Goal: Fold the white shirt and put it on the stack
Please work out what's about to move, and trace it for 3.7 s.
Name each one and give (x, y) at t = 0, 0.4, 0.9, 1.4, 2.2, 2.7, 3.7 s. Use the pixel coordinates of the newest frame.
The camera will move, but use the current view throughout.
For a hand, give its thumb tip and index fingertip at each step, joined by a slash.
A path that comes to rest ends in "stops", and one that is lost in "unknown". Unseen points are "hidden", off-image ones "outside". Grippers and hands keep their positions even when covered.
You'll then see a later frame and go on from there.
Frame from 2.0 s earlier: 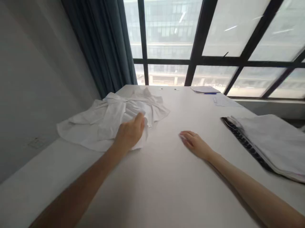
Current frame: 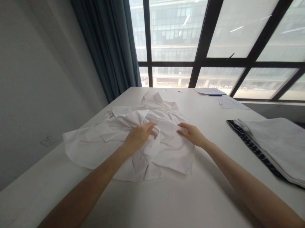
white shirt: (157, 141) (152, 137) (148, 134) (153, 135) (152, 139) (161, 137) (163, 144)
left hand: (152, 127)/(156, 125) (127, 117)/(127, 118) (114, 106)/(114, 107) (162, 136)/(163, 139) (136, 117)/(141, 115) (107, 116)/(108, 119) (150, 123)/(149, 127)
right hand: (178, 131)/(176, 129) (178, 135)/(174, 133) (179, 132)/(176, 131) (172, 139)/(170, 126) (176, 129)/(175, 128) (202, 114)/(203, 113) (160, 147)/(158, 126)

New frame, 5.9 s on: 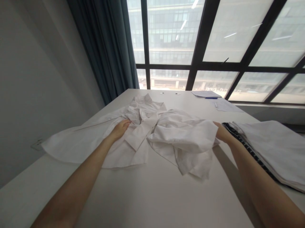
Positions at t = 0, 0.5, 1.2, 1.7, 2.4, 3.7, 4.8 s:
white shirt: (181, 137) (181, 135) (189, 151) (190, 157) (172, 151) (171, 163) (181, 143)
left hand: (130, 123)/(132, 121) (170, 148)/(169, 139) (144, 123)/(144, 121) (161, 138)/(171, 134) (118, 112)/(118, 116) (122, 123)/(122, 122) (136, 105)/(137, 108)
right hand: (208, 125)/(211, 122) (203, 120)/(201, 114) (206, 122)/(203, 121) (207, 127)/(197, 120) (213, 119)/(210, 117) (195, 129)/(192, 130) (219, 89)/(217, 93)

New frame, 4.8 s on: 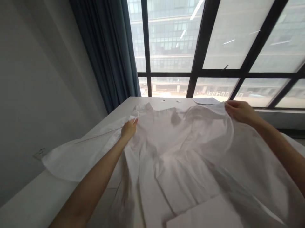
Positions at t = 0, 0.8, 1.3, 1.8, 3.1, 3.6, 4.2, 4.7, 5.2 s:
white shirt: (183, 161) (175, 169) (174, 169) (174, 166) (173, 156) (173, 159) (175, 161) (174, 171) (174, 173)
white shirt: (93, 147) (101, 144) (100, 142) (97, 140) (96, 144) stops
left hand: (138, 119)/(138, 121) (154, 136)/(154, 130) (148, 131)/(148, 124) (142, 123)/(141, 121) (164, 177)/(169, 164) outside/(173, 211) (137, 210)/(148, 206) (112, 209)/(118, 210) (112, 221)/(125, 211)
right hand: (221, 105)/(219, 109) (196, 148)/(185, 139) (187, 141)/(183, 137) (203, 136)/(202, 134) (203, 190)/(195, 183) (262, 138)/(257, 142) (271, 148)/(267, 145) (283, 138)/(282, 135) (269, 148)/(267, 145)

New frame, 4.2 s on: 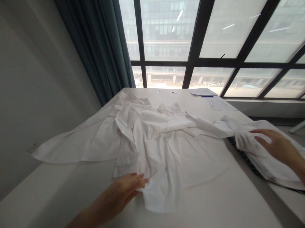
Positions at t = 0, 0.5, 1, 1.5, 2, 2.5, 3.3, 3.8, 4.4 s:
white shirt: (169, 149) (168, 157) (168, 160) (166, 163) (171, 164) (170, 163) (169, 165) (169, 165) (169, 161)
left hand: (136, 191)/(145, 187) (113, 192)/(118, 193) (114, 201)/(125, 193) (133, 170)/(139, 158) (116, 152)/(117, 142) (80, 128)/(79, 124) (127, 134)/(126, 134) (150, 137)/(152, 131) (156, 142)/(158, 133)
right hand: (254, 134)/(251, 132) (265, 125)/(265, 122) (252, 135)/(251, 132) (206, 170)/(201, 164) (234, 177)/(231, 171) (205, 170)/(199, 164) (197, 146)/(196, 138) (207, 129)/(205, 126) (210, 124)/(209, 125)

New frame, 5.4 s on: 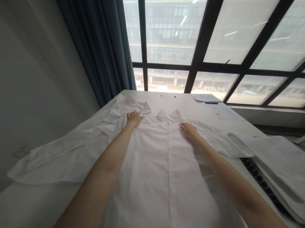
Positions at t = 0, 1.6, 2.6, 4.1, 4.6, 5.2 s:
left hand: (142, 116)/(141, 114) (158, 123)/(156, 117) unknown
right hand: (181, 126)/(180, 125) (178, 117)/(177, 115) (184, 121)/(181, 118) (171, 123)/(169, 121) (175, 124)/(176, 119) (172, 126)/(172, 120)

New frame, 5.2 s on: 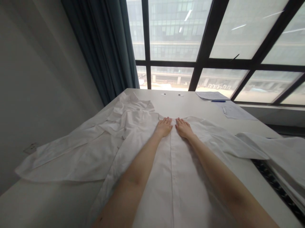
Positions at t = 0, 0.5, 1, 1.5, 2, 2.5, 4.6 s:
white shirt: (172, 168) (171, 170) (171, 170) (171, 172) (170, 172) (171, 175) (171, 180)
left hand: (172, 125)/(171, 119) (166, 127)/(164, 120) (173, 132)/(172, 125) (160, 131)/(160, 125) (101, 125)/(102, 123) (76, 125)/(79, 119) unknown
right hand: (176, 125)/(176, 119) (181, 126)/(181, 120) (177, 132)/(175, 125) (181, 133)/(181, 126) unknown

